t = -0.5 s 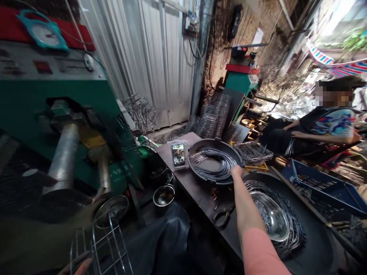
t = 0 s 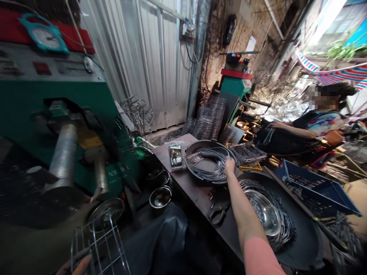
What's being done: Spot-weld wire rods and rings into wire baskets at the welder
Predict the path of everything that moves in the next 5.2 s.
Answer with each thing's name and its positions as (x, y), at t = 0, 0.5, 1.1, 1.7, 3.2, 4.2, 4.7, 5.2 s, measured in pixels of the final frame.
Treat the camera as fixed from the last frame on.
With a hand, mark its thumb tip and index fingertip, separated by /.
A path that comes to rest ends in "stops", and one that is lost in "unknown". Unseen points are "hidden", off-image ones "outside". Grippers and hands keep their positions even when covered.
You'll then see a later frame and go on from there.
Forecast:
round wire basket: hidden (79, 273) outside (56, 253) (73, 232) (67, 232) (68, 229) (68, 229)
curved wire rod: hidden (204, 138) (122, 189) (107, 198) (118, 182) (109, 185) stops
curved wire rod: hidden hidden (143, 226) (113, 214) (145, 184) (114, 192) stops
right hand: (225, 155)/(223, 155) (213, 154)/(213, 155) (146, 184)/(151, 182) (127, 189)/(129, 189) (151, 182)/(151, 179) (120, 186)/(122, 188) (118, 183)/(120, 185) (119, 187)/(123, 187)

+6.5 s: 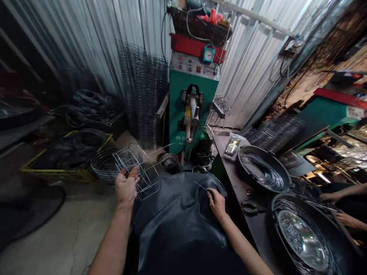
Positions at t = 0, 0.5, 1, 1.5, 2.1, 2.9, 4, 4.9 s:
round wire basket: (138, 173) (143, 171) (144, 171) (151, 168) (179, 163) (182, 153) (183, 149) (182, 149)
curved wire rod: (162, 148) (168, 151) (168, 153) (177, 152) (194, 165) (195, 153) stops
curved wire rod: (202, 187) (201, 186) (200, 190) (206, 179) (196, 149) (197, 143) (197, 140) (196, 140)
left hand: (140, 167)/(136, 167) (145, 166)/(142, 166) (145, 166)/(143, 165) (155, 163)/(152, 163) (180, 153)/(178, 154) (184, 144)/(181, 146) (185, 136)/(181, 139) (185, 136)/(181, 139)
right hand: (209, 192)/(206, 189) (207, 193)/(204, 191) (206, 194)/(203, 191) (214, 184)/(211, 181) (200, 155)/(200, 155) (201, 148)/(200, 148) (201, 140)/(199, 141) (201, 141)/(200, 141)

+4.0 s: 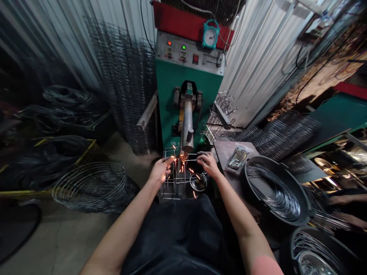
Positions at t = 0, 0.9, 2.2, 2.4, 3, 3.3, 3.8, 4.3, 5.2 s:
round wire basket: (173, 174) (172, 175) (174, 217) (167, 219) (167, 201) (168, 192) (173, 183) (176, 179) (176, 176)
curved wire rod: (187, 180) (188, 179) (194, 196) (196, 198) (193, 186) (187, 177) (190, 165) (191, 161) (190, 158)
curved wire rod: (193, 160) (191, 161) (195, 189) (196, 193) (192, 194) (187, 184) (188, 178) (189, 177) (190, 174)
left hand: (175, 159)/(171, 160) (176, 159)/(171, 159) (166, 263)/(164, 236) (164, 236)/(160, 216) (166, 201)/(162, 189) (168, 186)/(163, 181) (174, 171)/(169, 171) (176, 166)/(171, 168) (176, 165)/(170, 167)
right hand: (197, 160)/(196, 161) (198, 161)/(196, 160) (202, 169)/(191, 183) (214, 173)/(209, 177) (207, 186)/(206, 178) (196, 175)/(196, 176) (196, 163)/(196, 165) (196, 159)/(196, 161) (194, 162)/(197, 166)

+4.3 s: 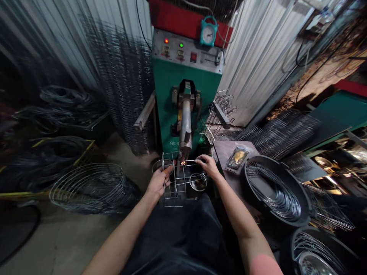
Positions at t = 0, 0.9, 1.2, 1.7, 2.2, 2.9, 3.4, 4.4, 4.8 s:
round wire basket: (174, 180) (174, 177) (174, 176) (175, 173) (170, 184) (171, 222) (175, 274) (177, 255) (179, 253)
curved wire rod: (190, 161) (189, 158) (189, 156) (190, 153) (188, 162) hidden hidden hidden hidden
left hand: (174, 167)/(169, 169) (174, 166)/(169, 168) (174, 163)/(168, 165) (174, 159)/(169, 162) (168, 169)/(162, 175) (142, 194)/(135, 174) unknown
right hand: (195, 159)/(195, 161) (193, 162)/(196, 166) (192, 160)/(196, 163) (192, 157)/(196, 161) (190, 166)/(194, 168) (183, 192)/(188, 185) (205, 176)/(201, 169) (194, 174)/(189, 166) (193, 169)/(189, 164)

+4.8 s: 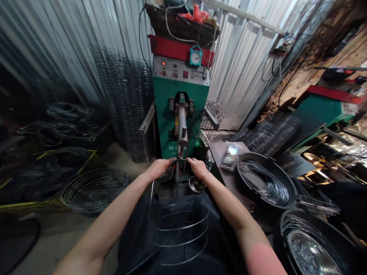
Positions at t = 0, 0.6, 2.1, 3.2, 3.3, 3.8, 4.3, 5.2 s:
round wire basket: (182, 233) (182, 230) (179, 219) hidden hidden hidden (162, 200) (162, 197)
small wire hook: hidden hidden hidden hidden hidden hidden (263, 210) (188, 170)
right hand: (190, 163)/(186, 161) (189, 161)/(186, 159) (193, 170)/(191, 173) (290, 233)/(286, 224) (304, 256)/(299, 249) (307, 271)/(300, 266) (262, 211)/(260, 212) (188, 169)/(189, 175)

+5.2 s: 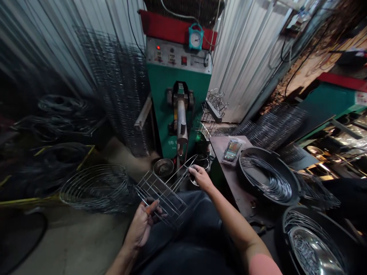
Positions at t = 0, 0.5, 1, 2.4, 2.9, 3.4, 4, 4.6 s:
round wire basket: (161, 199) (163, 193) (162, 186) (159, 197) (162, 199) (165, 201) (165, 202) (162, 200)
small wire hook: (189, 169) (185, 162) (183, 157) hidden hidden hidden hidden hidden
small wire hook: hidden hidden hidden hidden hidden hidden (207, 179) (187, 169)
left hand: (158, 203)/(155, 201) (159, 193)/(154, 194) (160, 187)/(155, 187) (158, 233)/(165, 216) unknown
right hand: (188, 168)/(189, 174) (187, 162)/(187, 167) (185, 158)/(185, 161) (184, 189)/(182, 195) (285, 221)/(281, 219) (305, 255)/(305, 259) (209, 181)/(208, 185) (189, 169)/(190, 175)

